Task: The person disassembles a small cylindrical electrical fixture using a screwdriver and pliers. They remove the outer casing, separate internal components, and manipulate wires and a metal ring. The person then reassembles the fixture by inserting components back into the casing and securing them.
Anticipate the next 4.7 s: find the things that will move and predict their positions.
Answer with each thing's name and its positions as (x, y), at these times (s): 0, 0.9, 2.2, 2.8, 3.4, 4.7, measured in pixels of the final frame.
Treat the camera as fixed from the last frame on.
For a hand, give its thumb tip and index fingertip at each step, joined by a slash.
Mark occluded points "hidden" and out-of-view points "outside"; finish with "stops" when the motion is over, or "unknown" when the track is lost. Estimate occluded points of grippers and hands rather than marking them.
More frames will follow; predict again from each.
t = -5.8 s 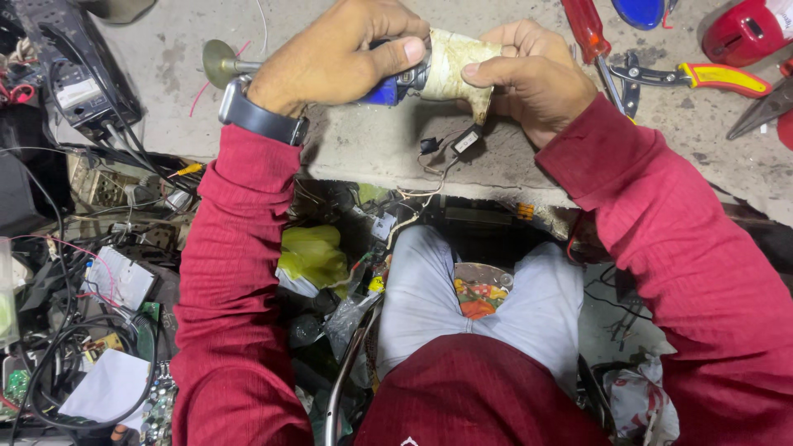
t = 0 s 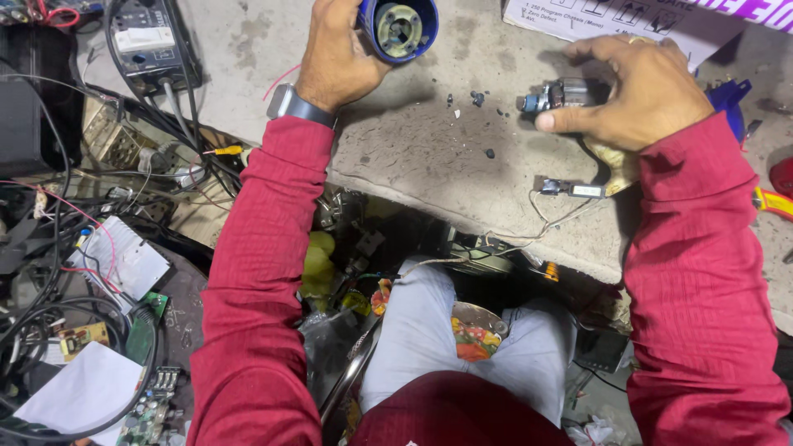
blue hand blender casing with metal shaft: (398, 25) hidden (401, 36) (393, 32) (406, 49) (415, 14)
small electric motor: (567, 98) (586, 104) (586, 104) (586, 104) (586, 104) hidden
stained cream insulating sleeve: (616, 165) (638, 147) stops
grey-green coupling ring: (399, 30) (433, 55) (439, 55) (421, 43) (438, 51) (494, 8)
right hand: (547, 126)/(575, 54) (455, 61)/(462, 47) (432, 85)/(454, 35) (407, 74)/(443, 20) (422, 71)/(460, 28) (495, 33)/outside

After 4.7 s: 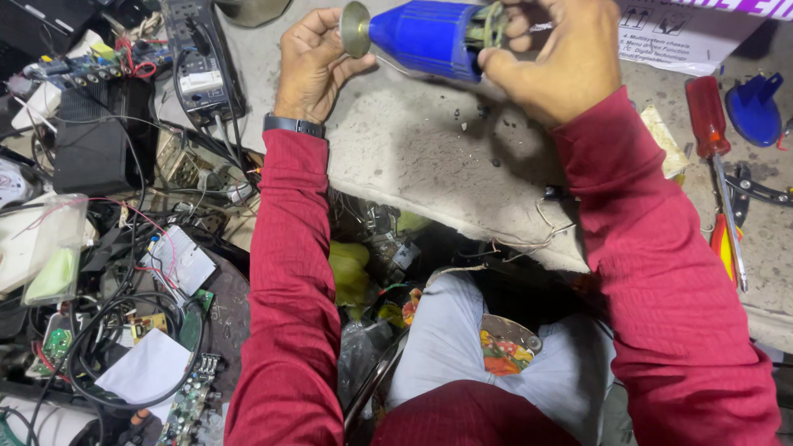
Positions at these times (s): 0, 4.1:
blue hand blender casing with metal shaft: (424, 40) (528, 61)
left hand: (347, 28)/(352, 16) (557, 136)/(486, 43)
right hand: (495, 50)/(511, 16) outside/(524, 7)

